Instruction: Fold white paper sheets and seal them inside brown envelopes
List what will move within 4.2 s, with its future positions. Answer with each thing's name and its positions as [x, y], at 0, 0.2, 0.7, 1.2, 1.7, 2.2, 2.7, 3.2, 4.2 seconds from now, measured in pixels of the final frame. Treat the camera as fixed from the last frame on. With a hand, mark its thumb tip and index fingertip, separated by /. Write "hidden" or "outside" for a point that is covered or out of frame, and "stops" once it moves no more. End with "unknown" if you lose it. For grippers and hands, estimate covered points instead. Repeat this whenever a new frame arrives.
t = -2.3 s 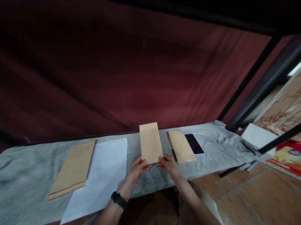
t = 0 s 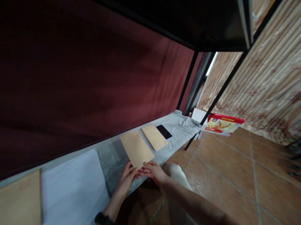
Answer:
brown envelope: [137, 148] [137, 144] [156, 136] stops
white paper sheet: [74, 193] [74, 193] [74, 193] [74, 193] [74, 193] [74, 193] [81, 197] [83, 190] [125, 160]
left hand: [140, 166]/[137, 164] [141, 164]/[138, 162] [138, 165]/[136, 165] [138, 166]/[137, 167] [123, 165]/[127, 162] [53, 184]/[52, 184] [72, 180]/[68, 182] [53, 184]/[50, 181] [115, 164]/[114, 162]
right hand: [144, 163]/[143, 166] [145, 157]/[146, 161] [159, 140]/[158, 141] [160, 144]/[158, 146] [139, 162]/[138, 163] [109, 177]/[105, 176] [88, 162]/[89, 158] [100, 151]/[104, 150] [131, 153]/[128, 148]

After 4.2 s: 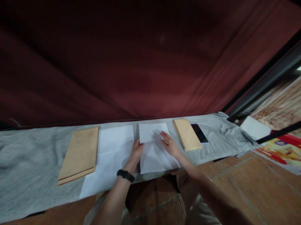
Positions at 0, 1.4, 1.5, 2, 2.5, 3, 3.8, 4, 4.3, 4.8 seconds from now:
left hand: [146, 145]/[145, 142] [143, 146]/[141, 140] [147, 143]/[144, 137] [157, 130]/[154, 126] [153, 143]/[148, 136] [160, 153]/[159, 144] [165, 157]/[164, 146] [166, 156]/[164, 146] [166, 155]/[164, 145] [168, 159]/[164, 146]
right hand: [161, 141]/[159, 135] [153, 146]/[152, 138] [153, 145]/[152, 138] [156, 141]/[155, 135] [163, 137]/[165, 130] [162, 145]/[160, 137] [169, 138]/[170, 136] unknown

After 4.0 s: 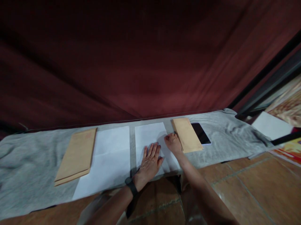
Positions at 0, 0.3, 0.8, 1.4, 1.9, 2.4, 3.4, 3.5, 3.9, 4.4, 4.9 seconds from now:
left hand: [162, 158]/[160, 147] [162, 158]/[160, 147] [163, 161]/[160, 147] [152, 152]/[152, 141] [149, 151]/[146, 141] [149, 155]/[147, 143] [157, 173]/[159, 158] [157, 171]/[159, 157] [158, 150]/[159, 141] [156, 129]/[156, 124] [162, 129]/[161, 123]

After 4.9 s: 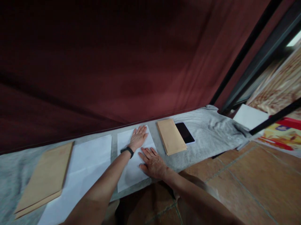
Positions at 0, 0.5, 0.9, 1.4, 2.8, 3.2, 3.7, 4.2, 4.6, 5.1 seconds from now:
white paper sheet: [136, 154] [136, 154] [137, 152] [137, 157] [135, 157] [135, 156] [134, 147] [134, 146] stops
left hand: [146, 134]/[146, 128] [142, 147]/[142, 139] [133, 186]/[135, 168] [125, 180]/[131, 173] [120, 174]/[127, 169] [121, 172]/[124, 173] [119, 155]/[117, 161] [119, 155]/[116, 160] [119, 152]/[119, 156] [119, 152]/[119, 155]
right hand: [140, 167]/[139, 154] [140, 166]/[139, 155] [144, 163]/[141, 154] [157, 155]/[147, 150] [152, 158]/[149, 158] [153, 157]/[154, 161] [152, 146]/[153, 151] [151, 144]/[153, 147] [151, 143]/[154, 143] [151, 142]/[154, 140]

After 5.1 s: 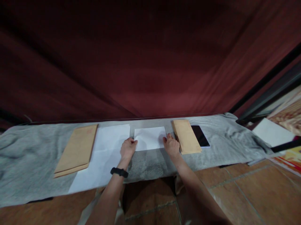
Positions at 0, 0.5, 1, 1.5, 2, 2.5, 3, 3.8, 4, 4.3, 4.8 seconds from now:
white paper sheet: [150, 138] [150, 139] [151, 138] [150, 139] [151, 138] [150, 138] [151, 153] [149, 144] stops
left hand: [136, 142]/[135, 144] [136, 142]/[135, 144] [136, 142]/[134, 138] [152, 141]/[150, 135] [144, 142]/[139, 136] [142, 143]/[137, 137] [138, 135]/[138, 133] [142, 143]/[143, 142] unknown
right hand: [165, 138]/[168, 137] [156, 139]/[155, 133] [150, 143]/[150, 136] [153, 143]/[151, 135] [160, 138]/[163, 132] [165, 138]/[164, 137] [165, 137]/[165, 139] [147, 144]/[146, 136] [145, 148]/[146, 139] [149, 148]/[150, 139] [153, 149]/[152, 139]

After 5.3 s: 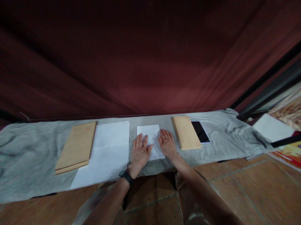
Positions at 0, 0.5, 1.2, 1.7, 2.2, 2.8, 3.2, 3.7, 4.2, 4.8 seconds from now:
left hand: [150, 146]/[146, 137] [149, 147]/[147, 137] [147, 140]/[145, 131] [149, 142]/[146, 132] [152, 161]/[149, 147] [143, 162]/[149, 150] [144, 152]/[146, 153] [141, 145]/[139, 149] [139, 140]/[138, 144] [138, 139]/[138, 140]
right hand: [159, 138]/[159, 132] [147, 136]/[146, 130] [154, 134]/[157, 127] [156, 136]/[158, 129] [159, 137]/[161, 130] [167, 152]/[158, 145] [163, 149]/[157, 146] [162, 140]/[162, 144] [160, 137]/[161, 136] [159, 136]/[161, 134]

